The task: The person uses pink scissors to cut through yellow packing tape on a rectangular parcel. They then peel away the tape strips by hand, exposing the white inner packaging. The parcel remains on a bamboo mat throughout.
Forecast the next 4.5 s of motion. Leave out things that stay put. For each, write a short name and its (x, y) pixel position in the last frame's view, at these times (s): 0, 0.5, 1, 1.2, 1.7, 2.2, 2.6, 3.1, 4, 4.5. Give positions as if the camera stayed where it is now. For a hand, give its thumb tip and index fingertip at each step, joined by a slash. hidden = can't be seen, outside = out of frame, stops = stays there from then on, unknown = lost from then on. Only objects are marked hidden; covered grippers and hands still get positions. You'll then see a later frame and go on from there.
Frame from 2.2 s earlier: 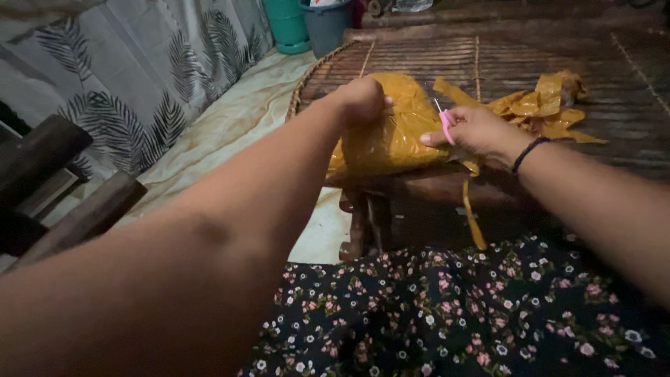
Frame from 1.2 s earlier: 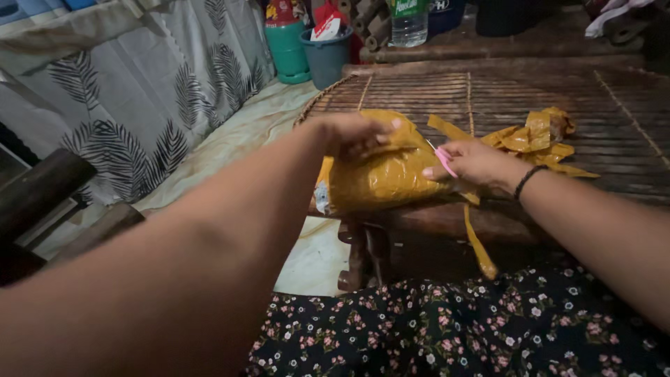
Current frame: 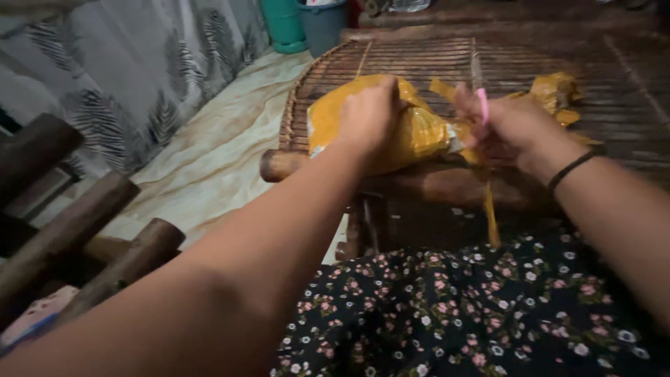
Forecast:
yellow taped parcel: (379, 124) (362, 121) (364, 121) (385, 122) (381, 124) (388, 120) (389, 122) (382, 124) (385, 122) (389, 121)
pink scissors: (482, 101) (433, 132) (433, 138) (448, 143) (413, 99) (459, 68) (517, 71) (396, 104) (405, 70) (410, 86)
left hand: (402, 102)/(391, 94) (400, 109)/(397, 101) (388, 98)/(386, 95) (365, 83)/(361, 92) (356, 84)/(347, 101) (352, 84)/(347, 101) (346, 87)/(344, 99) stops
right hand: (465, 95)/(469, 124) (430, 97)/(419, 146) (416, 119)/(410, 156) (423, 140)/(418, 161) (413, 106)/(410, 93) (437, 85)/(444, 80) (484, 78)/(484, 77) (399, 104)/(395, 96) (400, 77)/(408, 68) (407, 100)/(398, 86)

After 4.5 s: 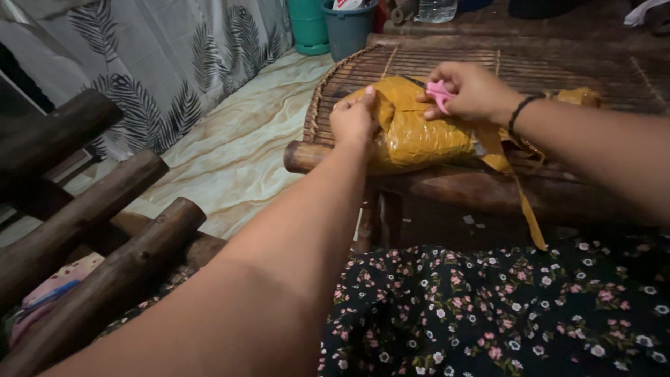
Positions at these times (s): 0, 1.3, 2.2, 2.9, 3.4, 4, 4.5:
yellow taped parcel: (410, 126) (404, 119) (407, 126) (390, 125) (389, 125) (400, 126) (408, 126)
pink scissors: (437, 92) (470, 56) (503, 58) (452, 119) (448, 127) (472, 105) (511, 99)
left hand: (371, 89)/(367, 101) (434, 97)/(423, 100) (428, 91)/(420, 96) (422, 98)/(415, 101) (400, 82)/(398, 86) (396, 96)/(392, 92) (395, 115)/(374, 111)
right hand: (432, 106)/(424, 91) (447, 69)/(457, 67) (473, 62)/(480, 71) (453, 84)/(426, 145) (448, 101)/(428, 142) (453, 104)/(455, 118) (490, 111)/(517, 112)

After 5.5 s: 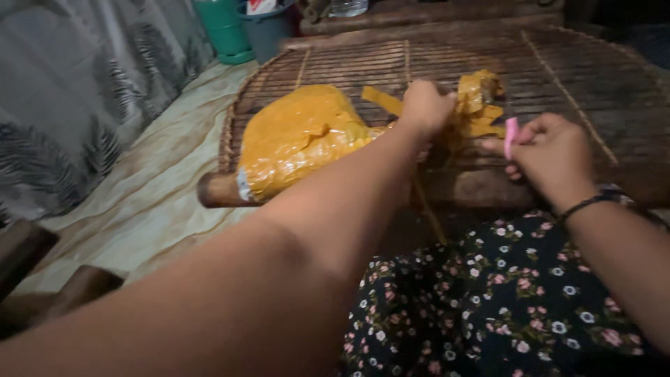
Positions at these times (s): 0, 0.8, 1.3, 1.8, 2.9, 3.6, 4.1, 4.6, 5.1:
yellow taped parcel: (301, 139) (301, 139) (301, 139) (301, 139) (301, 139) (320, 135) stops
pink scissors: (511, 131) (501, 134) (510, 123) (508, 123) (491, 142) (486, 161) (480, 161) (472, 160) (472, 160)
crumpled wad of yellow tape: (471, 105) (470, 102) (460, 96) (467, 95) (425, 114) stops
left hand: (455, 97)/(442, 98) (452, 127)/(422, 103) (458, 121)/(429, 93) (481, 102)/(450, 80) (378, 105)/(362, 91) (297, 118)/(288, 127) (325, 131)/(315, 130) (290, 119)/(287, 127) (280, 120)/(281, 129)
right hand: (490, 145)/(520, 145) (478, 147)/(503, 152) (485, 131)/(511, 141) (485, 134)/(511, 144) (498, 151)/(507, 156) (495, 164)/(503, 163) (389, 116)/(397, 110) (324, 156)/(331, 114) (323, 158)/(332, 117)

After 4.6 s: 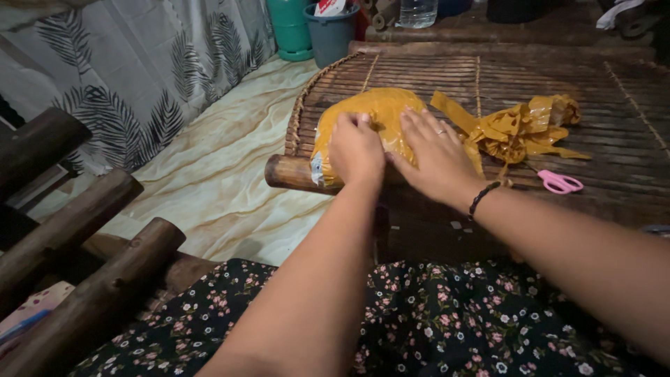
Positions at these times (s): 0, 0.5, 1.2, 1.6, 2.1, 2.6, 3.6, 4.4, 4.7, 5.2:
left hand: (365, 115)/(359, 123) (355, 115)/(353, 124) (353, 116)/(352, 125) (352, 115)/(351, 124) (351, 114)/(350, 124) (351, 115)/(350, 125) (352, 116)/(350, 125) (344, 115)/(340, 123) stops

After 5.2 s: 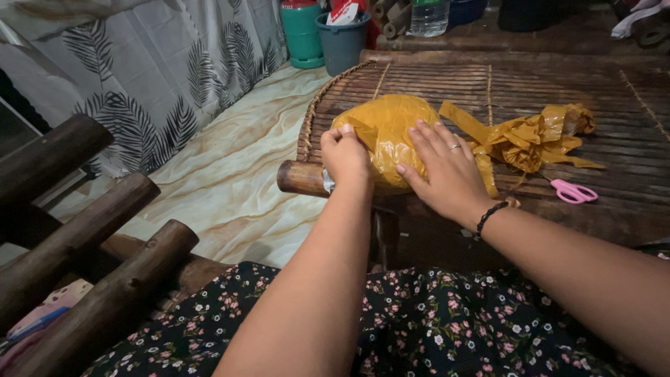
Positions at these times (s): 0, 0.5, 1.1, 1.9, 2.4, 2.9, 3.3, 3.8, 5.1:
left hand: (347, 123)/(349, 131) (342, 124)/(346, 128) (308, 141)/(313, 139) (335, 138)/(320, 152) (323, 135)/(310, 142) (294, 179)/(307, 169) (292, 198)/(301, 185) (284, 194)/(290, 179) (447, 200)/(429, 144)
right hand: (401, 168)/(415, 129) (401, 167)/(414, 129) (401, 166)/(413, 128) (401, 168)/(414, 130) (401, 168)/(413, 130) (402, 166)/(413, 128) (403, 169)/(416, 123) (455, 159)/(476, 147) (461, 118)/(465, 121)

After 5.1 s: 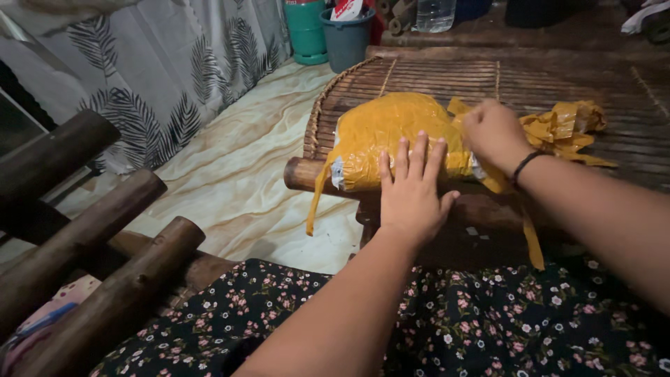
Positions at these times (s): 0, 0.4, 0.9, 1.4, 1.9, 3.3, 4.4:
yellow taped parcel: (398, 141) (399, 141) (401, 141) (390, 138) (421, 142) (389, 145) (387, 140)
long yellow tape strip: hidden hidden hidden hidden (411, 58) (499, 161) (594, 98)
left hand: (456, 197)/(440, 140) (445, 199)/(440, 139) (442, 201)/(441, 142) (423, 185)/(430, 117) (397, 93)/(373, 104) (314, 139)/(338, 145) (394, 165)/(393, 147)
right hand: (472, 114)/(476, 118) (508, 127)/(491, 138) (473, 126)/(472, 139) (492, 139)/(477, 141) (424, 33)/(408, 47) (571, 112)/(575, 123) (620, 82)/(605, 99)

